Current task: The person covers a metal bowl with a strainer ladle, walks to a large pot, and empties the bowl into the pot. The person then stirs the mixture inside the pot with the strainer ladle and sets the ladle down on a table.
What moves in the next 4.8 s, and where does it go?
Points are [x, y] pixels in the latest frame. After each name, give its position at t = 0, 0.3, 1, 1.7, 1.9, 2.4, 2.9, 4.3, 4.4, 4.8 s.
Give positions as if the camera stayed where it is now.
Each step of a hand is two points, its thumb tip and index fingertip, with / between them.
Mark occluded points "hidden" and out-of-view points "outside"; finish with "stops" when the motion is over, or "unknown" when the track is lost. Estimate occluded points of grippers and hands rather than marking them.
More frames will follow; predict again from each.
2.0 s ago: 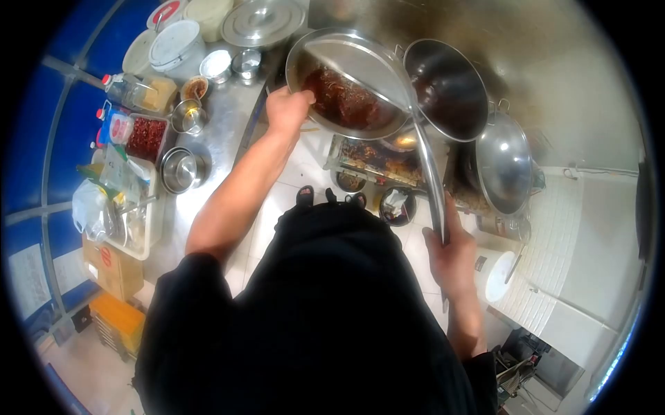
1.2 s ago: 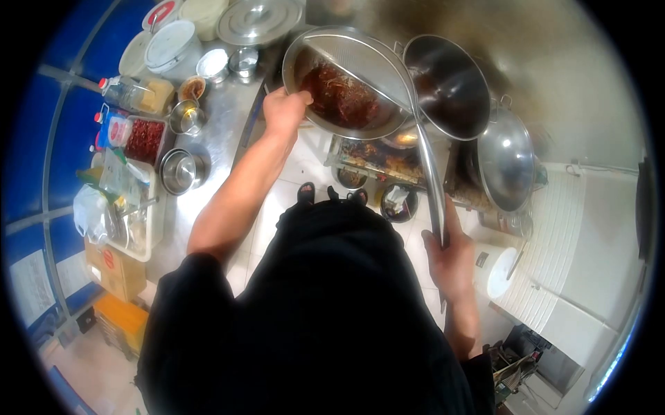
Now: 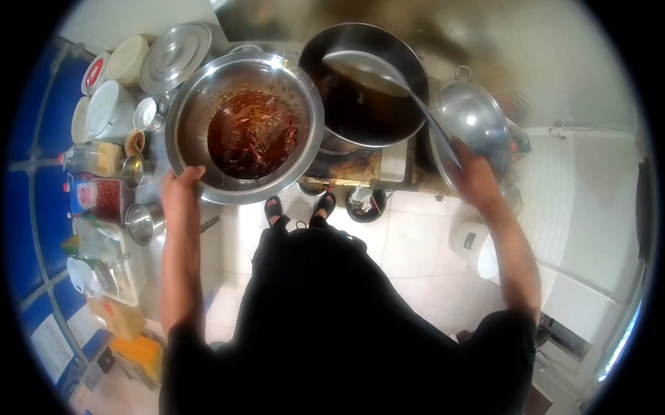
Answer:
stainless steel bowl: [245, 128] [252, 134] [258, 132] [257, 130] [259, 125] [260, 108] [237, 124] [216, 137] stops
long-handled mesh strainer ladle: [366, 73] [330, 71] [359, 83] [362, 76] [370, 75] [393, 67] [257, 92] [200, 134] [199, 142] [198, 145]
left hand: [198, 167]/[197, 160] [211, 178]/[210, 172] [224, 177]/[222, 173] [215, 170]/[213, 166] [214, 164]/[212, 159] [206, 144]/[203, 142] [203, 152]/[205, 144] [189, 163]/[191, 156] stops
right hand: [451, 159]/[454, 136] [412, 95]/[391, 73] [415, 88]/[425, 94] [417, 124]/[409, 134] [427, 139]/[417, 145] [449, 174]/[433, 170] [380, 267]/[401, 219] [313, 293]/[322, 253] [315, 292]/[324, 253] [312, 297]/[320, 256]

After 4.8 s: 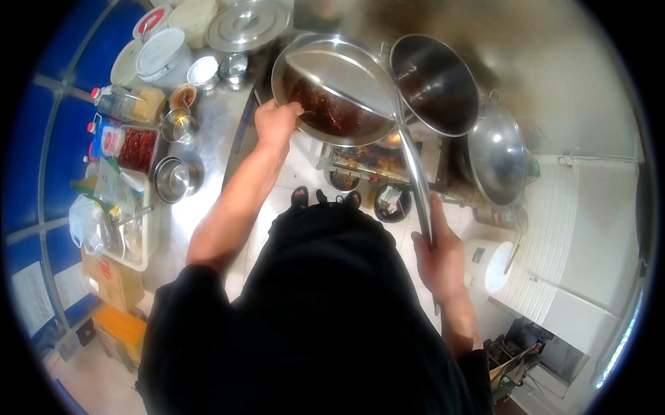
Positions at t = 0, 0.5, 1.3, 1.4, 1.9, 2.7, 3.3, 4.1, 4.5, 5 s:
stainless steel bowl: [336, 89] [334, 92] [343, 83] [350, 81] [366, 83] [358, 101] [344, 100] [362, 89] [357, 97] [360, 108]
long-handled mesh strainer ladle: [343, 82] [342, 79] [413, 70] [423, 74] [457, 76] [432, 85] [422, 73] [443, 69] [412, 60] [429, 88]
left hand: [299, 107]/[299, 103] [298, 110]/[298, 104] [309, 99]/[306, 93] [314, 94]/[307, 90] [330, 100]/[322, 96] [333, 126]/[322, 123] [319, 126]/[308, 122] [328, 106]/[320, 104] [329, 121]/[321, 119] [335, 139]/[325, 134]
right hand: [417, 237]/[437, 194] [419, 233]/[439, 189] [469, 220]/[459, 192] [481, 222]/[461, 198] [505, 146]/[506, 128] [477, 93]/[474, 89] [453, 102]/[459, 107] [489, 130]/[482, 121] [468, 84]/[452, 70] [480, 96]/[482, 98]

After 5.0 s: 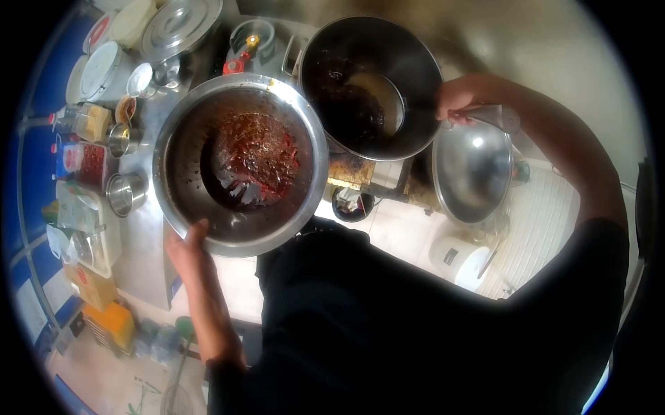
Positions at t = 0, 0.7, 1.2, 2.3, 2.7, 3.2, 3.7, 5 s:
stainless steel bowl: [241, 164] [229, 155] [237, 141] [199, 157] [198, 159] [190, 156] [189, 156] [198, 154]
long-handled mesh strainer ladle: [372, 104] [356, 85] [380, 100] [182, 160] [176, 165] [168, 168] [168, 174] [280, 140]
left hand: [199, 221]/[195, 210] [182, 211]/[181, 199] [177, 183]/[176, 168] [169, 177]/[171, 165] stops
right hand: [449, 119]/[453, 122] [398, 141]/[401, 148] [413, 199]/[412, 202] [296, 326]/[304, 305] [289, 332]/[293, 313] [281, 335]/[286, 318] [278, 338]/[285, 316] [337, 348]/[343, 302]

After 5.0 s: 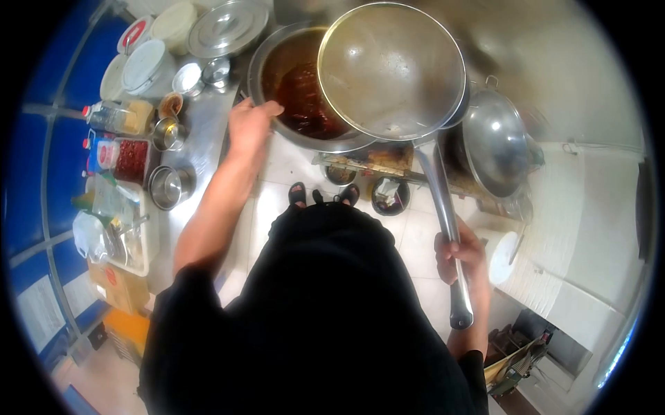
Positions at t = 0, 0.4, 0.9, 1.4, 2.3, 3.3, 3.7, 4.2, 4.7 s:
stainless steel bowl: [316, 87] [332, 84] [333, 94] [329, 98] [327, 102] [328, 101] [330, 104] [328, 104] [330, 97]
long-handled mesh strainer ladle: [392, 72] [479, 59] [396, 57] [421, 79] [406, 60] [408, 55] [408, 56] [403, 75] [414, 62]
left hand: [281, 105]/[279, 97] [283, 111]/[276, 106] [298, 125]/[292, 123] [294, 130]/[289, 126] [289, 133]/[284, 129] [289, 130]/[286, 125] [293, 132]/[289, 129] [296, 136]/[289, 132] [294, 126]/[288, 123]
right hand: [450, 244]/[442, 207] [508, 176]/[505, 161] [450, 88]/[438, 69] [467, 97]/[478, 105] [454, 90]/[445, 73] [470, 105]/[466, 83] [455, 87]/[450, 77] [449, 97]/[454, 106] [459, 98]/[453, 108]

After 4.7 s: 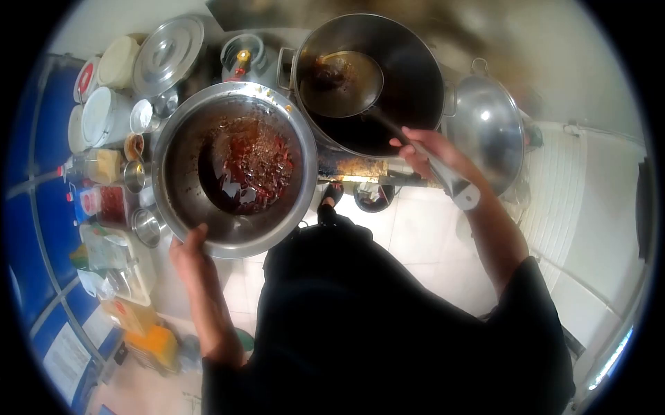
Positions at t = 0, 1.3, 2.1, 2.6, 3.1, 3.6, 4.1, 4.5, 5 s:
stainless steel bowl: [235, 169] [219, 173] [197, 187] [194, 194] [193, 199] [178, 214] [203, 288] [227, 355] [228, 395]
long-handled mesh strainer ladle: [342, 84] [301, 135] [175, 202] [174, 216] [171, 220] [168, 236] [200, 320] [231, 373] [215, 401]
left hand: [199, 226]/[197, 215] [189, 207]/[188, 198] [180, 210]/[179, 201] [177, 216]/[176, 207] [177, 221]/[177, 212] [172, 239]/[171, 229] [211, 315]/[208, 308] [245, 365]/[242, 362] [244, 399]/[241, 397]
right hand: [409, 127]/[400, 141] [403, 323]/[406, 291] [305, 329]/[306, 308] [296, 334]/[299, 317] [294, 337]/[296, 319] [295, 334]/[287, 314] [318, 347]/[296, 338] [297, 372]/[271, 369] [251, 406]/[240, 394]

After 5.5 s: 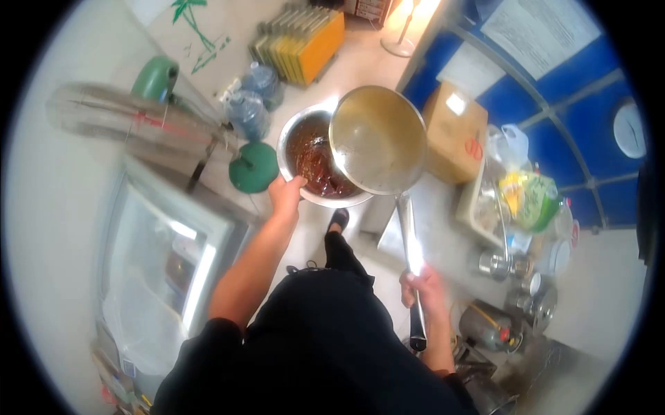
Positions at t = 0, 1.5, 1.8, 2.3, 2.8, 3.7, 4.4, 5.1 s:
stainless steel bowl: [329, 155] outside outside [489, 8] [499, 3] outside [514, 2] [515, 7]
long-handled mesh strainer ladle: [378, 140] outside outside outside [501, 0] outside [527, 6] [537, 13]
left hand: [303, 180]/[303, 173] outside outside [478, 1]/[478, 2] outside outside outside [511, 1]/[511, 2]
right hand: [407, 275]/[406, 251] outside outside [492, 2]/[497, 8] [509, 8]/[512, 13] [513, 2]/[512, 3] outside [523, 3]/[524, 6]

